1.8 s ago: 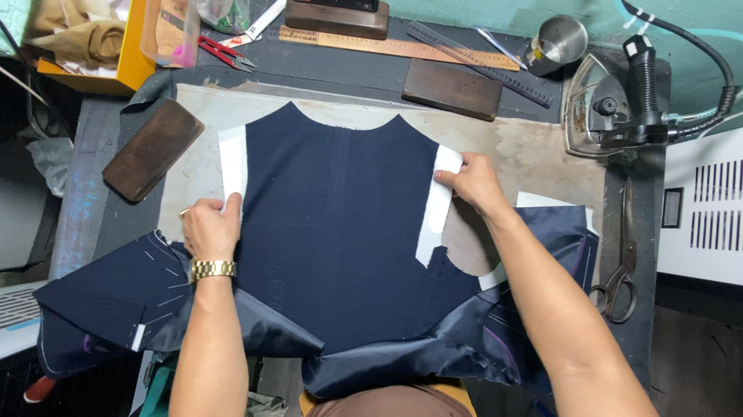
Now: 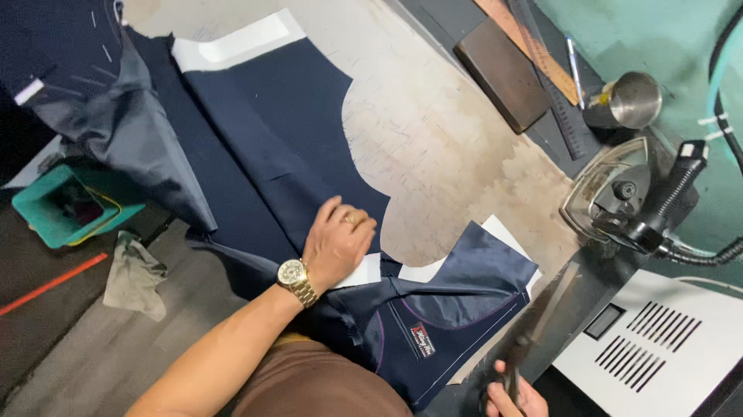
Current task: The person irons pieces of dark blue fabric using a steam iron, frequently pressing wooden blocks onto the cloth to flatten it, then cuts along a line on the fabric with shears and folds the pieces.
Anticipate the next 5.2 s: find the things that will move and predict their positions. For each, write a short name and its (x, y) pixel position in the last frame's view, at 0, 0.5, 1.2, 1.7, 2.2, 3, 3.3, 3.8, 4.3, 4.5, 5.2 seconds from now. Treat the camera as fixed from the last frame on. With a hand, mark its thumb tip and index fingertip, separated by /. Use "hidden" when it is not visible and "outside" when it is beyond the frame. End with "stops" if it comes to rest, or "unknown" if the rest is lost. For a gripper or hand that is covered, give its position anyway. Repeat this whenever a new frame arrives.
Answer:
dark blue lined jacket: (273, 191) (265, 182) (256, 172) (261, 170) stops
large metal tailor's shears: (525, 342) (432, 255) (379, 225) (373, 224) (367, 217) (364, 214) (364, 213) (366, 214) (363, 210) stops
left hand: (371, 228)/(372, 226) (380, 204)/(356, 198) (354, 189)/(351, 190) stops
right hand: (490, 385)/(492, 361) (435, 298)/(431, 295) (384, 273)/(391, 280) (372, 275)/(383, 281) (364, 267)/(377, 274) (361, 265)/(375, 276) (362, 262)/(373, 275) (363, 267)/(375, 266) (358, 264)/(370, 269) stops

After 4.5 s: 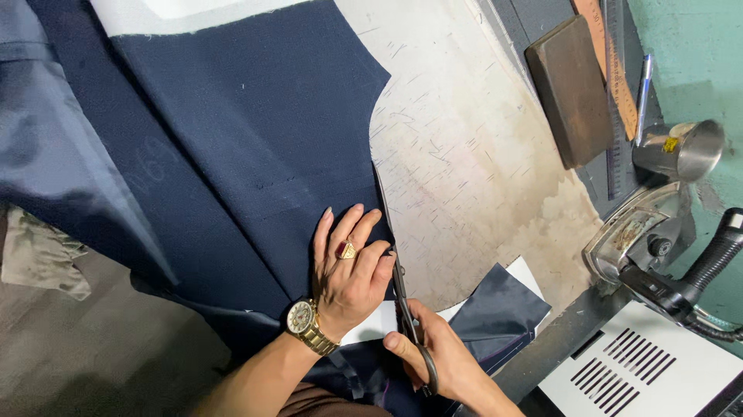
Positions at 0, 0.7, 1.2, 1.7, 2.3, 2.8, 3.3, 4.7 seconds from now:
dark blue lined jacket: (255, 206) (256, 205) (257, 204) (256, 206) (258, 205) (258, 205) (256, 203) (257, 224)
large metal tailor's shears: (397, 271) (396, 272) (398, 269) (395, 270) (394, 263) (389, 265) (383, 260) (537, 368)
left hand: (391, 253)/(385, 246) (390, 254)/(386, 246) (389, 254)/(386, 247) (389, 252)/(385, 247) (384, 257)/(381, 246) (375, 257)/(376, 247) (363, 260)/(369, 249) unknown
right hand: (384, 337)/(388, 325) (385, 348)/(386, 322) (394, 348)/(391, 326) (379, 343)/(386, 322) (376, 339)/(384, 322) (370, 339)/(377, 322) (360, 333)/(369, 319) (504, 392)/(514, 387)

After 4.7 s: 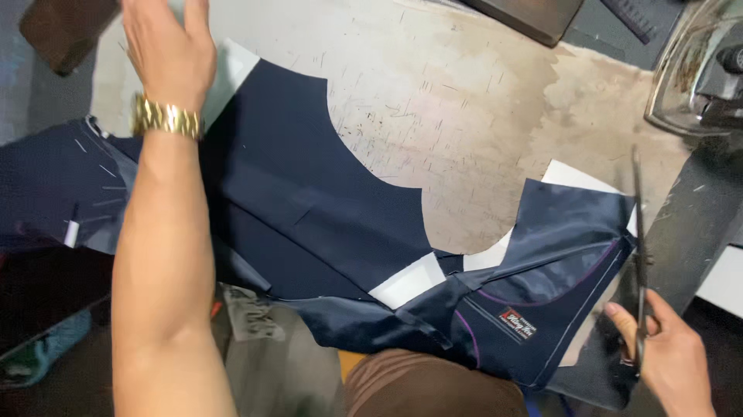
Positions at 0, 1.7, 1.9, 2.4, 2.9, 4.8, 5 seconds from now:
dark blue lined jacket: (308, 232) (300, 176) (291, 199) (318, 217) (248, 227) (336, 205) (373, 195)
large metal tailor's shears: (641, 266) (625, 276) stops

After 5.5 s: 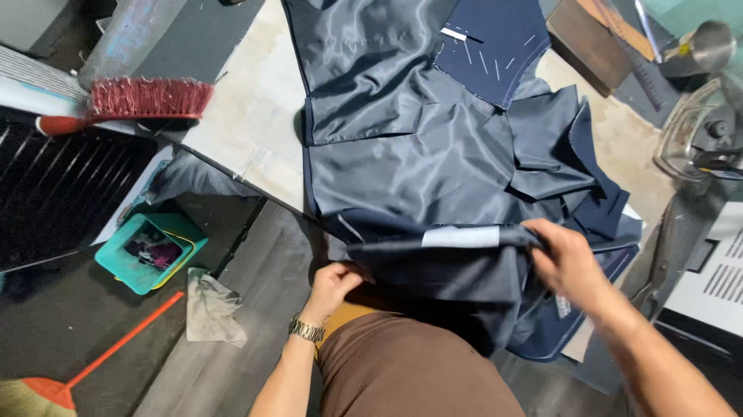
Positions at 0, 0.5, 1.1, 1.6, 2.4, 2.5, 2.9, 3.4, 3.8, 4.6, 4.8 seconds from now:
dark blue lined jacket: (447, 180) (454, 170) (456, 160) (450, 148) (449, 151) (447, 149) (458, 137) (469, 132) (467, 135) (473, 135) (475, 134)
left hand: (361, 276)/(361, 270) (359, 273)/(360, 277) (405, 265)/(404, 224) (330, 200)/(313, 195) (342, 205)/(331, 202) (334, 194)/(321, 191) (388, 166)/(390, 155) (429, 152)/(435, 153) (414, 147)/(417, 144) (435, 143)/(428, 132) (417, 135)/(410, 137)
right hand: (524, 253)/(510, 231) (344, 207)/(335, 189) (390, 105)/(401, 131) (393, 122)/(402, 102) (378, 144)/(369, 119) (372, 131)/(362, 111) (359, 89)/(352, 77) (414, 124)/(419, 105) (434, 158)/(440, 126) (427, 157)/(425, 131) (428, 157)/(428, 126)

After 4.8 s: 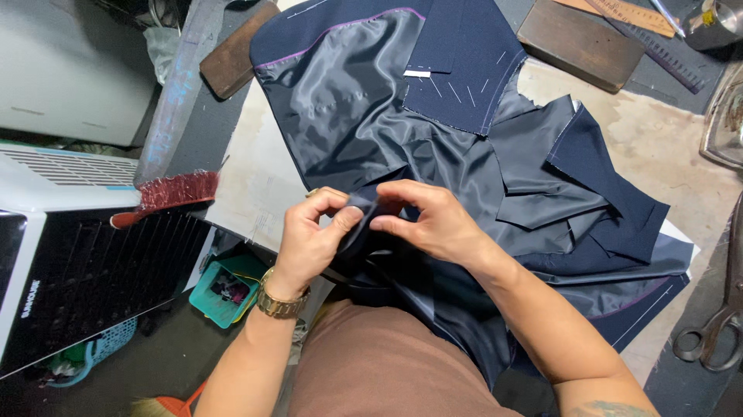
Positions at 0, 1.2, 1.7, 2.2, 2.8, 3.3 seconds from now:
dark blue lined jacket: (443, 180) (431, 187) (430, 187) (430, 187) (430, 185) (435, 190)
left hand: (359, 207)/(356, 208) (330, 219)/(330, 217) (329, 216)/(330, 215) (322, 222)/(323, 219) (317, 220)/(320, 219) (290, 204)/(290, 204)
right hand: (379, 222)/(374, 193) (343, 237)/(348, 203) (337, 229)/(343, 195) (339, 232)/(343, 200) (343, 236)/(347, 206) (402, 242)/(413, 221)

